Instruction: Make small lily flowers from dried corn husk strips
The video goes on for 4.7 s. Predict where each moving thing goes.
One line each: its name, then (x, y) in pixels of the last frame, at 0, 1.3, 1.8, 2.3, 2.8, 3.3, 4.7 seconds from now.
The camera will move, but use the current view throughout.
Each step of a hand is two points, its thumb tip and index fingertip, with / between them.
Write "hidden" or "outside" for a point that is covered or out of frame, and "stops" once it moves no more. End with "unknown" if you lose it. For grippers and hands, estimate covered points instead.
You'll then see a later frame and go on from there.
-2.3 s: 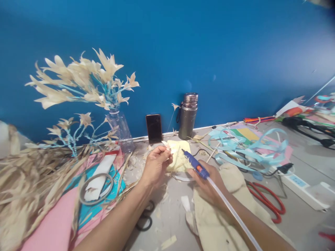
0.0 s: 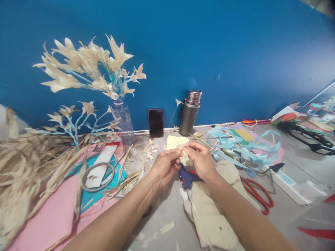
right hand: (183, 148)/(184, 148) (185, 150)/(184, 150) (185, 151)/(181, 151) (188, 150)/(183, 150) (192, 145)/(192, 147) (186, 149)/(185, 151) (186, 150)/(188, 152)

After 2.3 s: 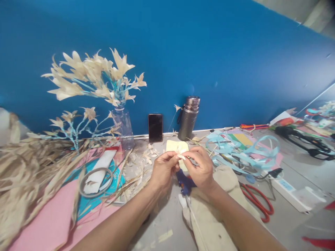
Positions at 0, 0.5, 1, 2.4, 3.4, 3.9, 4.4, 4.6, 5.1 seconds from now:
right hand: (186, 155)/(182, 156) (190, 150)/(190, 153) (184, 155)/(184, 157) (185, 156)/(187, 157) (184, 157)/(186, 159) (183, 156)/(184, 158) stops

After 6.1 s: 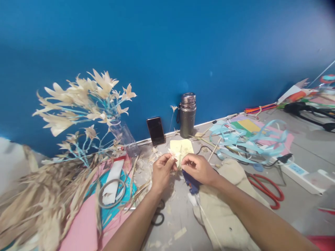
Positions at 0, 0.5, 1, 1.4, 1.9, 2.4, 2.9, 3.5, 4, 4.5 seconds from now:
small corn husk lily flower: (175, 158) (174, 157) (172, 160) (180, 167) (120, 244) outside outside outside (123, 204) (125, 203)
left hand: (174, 157)/(175, 162) (174, 156)/(175, 163) (176, 160)/(174, 163) (184, 172)/(183, 167) outside/(128, 238) outside outside outside (128, 205)/(127, 208) (127, 207)/(128, 209)
right hand: (184, 167)/(183, 168) (184, 166)/(184, 168) (185, 165)/(184, 167) (183, 167)/(182, 168) (199, 148)/(197, 150) (211, 166)/(205, 167) outside (191, 193)/(185, 190) unknown

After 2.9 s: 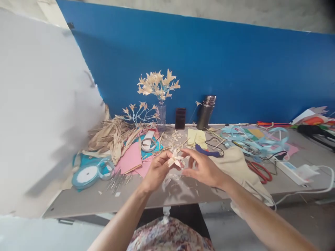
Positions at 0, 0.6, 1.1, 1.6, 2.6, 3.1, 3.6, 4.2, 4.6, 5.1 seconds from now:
small corn husk lily flower: (175, 160) (160, 150) (163, 140) (162, 141) (163, 144) stops
left hand: (175, 160)/(175, 161) (163, 153)/(160, 155) (166, 140)/(164, 143) (164, 142)/(163, 146) (166, 145)/(165, 151) unknown
right hand: (182, 170)/(178, 153) (207, 127)/(203, 129) unknown

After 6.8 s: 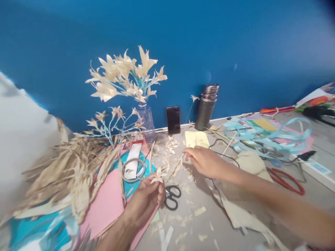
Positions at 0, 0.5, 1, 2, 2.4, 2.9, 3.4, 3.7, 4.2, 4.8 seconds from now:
small corn husk lily flower: (158, 177) (155, 177) (152, 172) (120, 166) (105, 204) (89, 199) (127, 165) hidden hidden hidden
roll of white tape: (133, 170) (133, 170) (133, 170) (133, 170) (133, 170) (128, 173) (147, 189) (151, 177) (151, 184) (156, 186)
left hand: (163, 180)/(159, 187) (160, 181)/(157, 189) (158, 177)/(155, 183) (125, 172)/(121, 177) (108, 211)/(103, 217) (98, 201)/(101, 196) (137, 163)/(133, 176) (150, 165)/(138, 173) (150, 170)/(141, 175) (155, 177)/(144, 181)
right hand: (188, 158)/(182, 154) (175, 143)/(171, 143) (186, 148)/(185, 152) (210, 171)/(207, 174) (155, 164)/(157, 166) (135, 158)/(136, 159) (164, 196)/(164, 194) (166, 189)/(162, 182) (164, 188)/(165, 187) (168, 179)/(167, 183)

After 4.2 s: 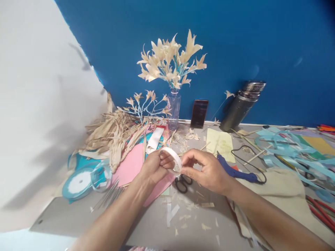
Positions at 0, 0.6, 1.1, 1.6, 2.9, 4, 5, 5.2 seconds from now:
small corn husk lily flower: hidden hidden hidden hidden hidden hidden (152, 122) (160, 132)
roll of white tape: (170, 161) (173, 165) (176, 166) (170, 176) (155, 162) (160, 168) (160, 164) (160, 164)
black-handled scissors: (181, 181) (181, 181) (181, 181) (181, 181) (195, 153) (189, 156) (185, 181) (186, 191)
left hand: (170, 151)/(162, 152) (172, 158)/(163, 158) (174, 158)/(166, 158) (173, 150)/(165, 154) (158, 154)/(149, 154) (161, 149)/(156, 154) (157, 128)/(154, 131) (163, 135)/(156, 139)
right hand: (181, 168)/(183, 167) (187, 162)/(184, 165) (192, 157)/(188, 160) (196, 149)/(193, 148) (197, 164)/(200, 159) (189, 162)/(197, 162) (194, 184)/(195, 180) (198, 193)/(193, 183)

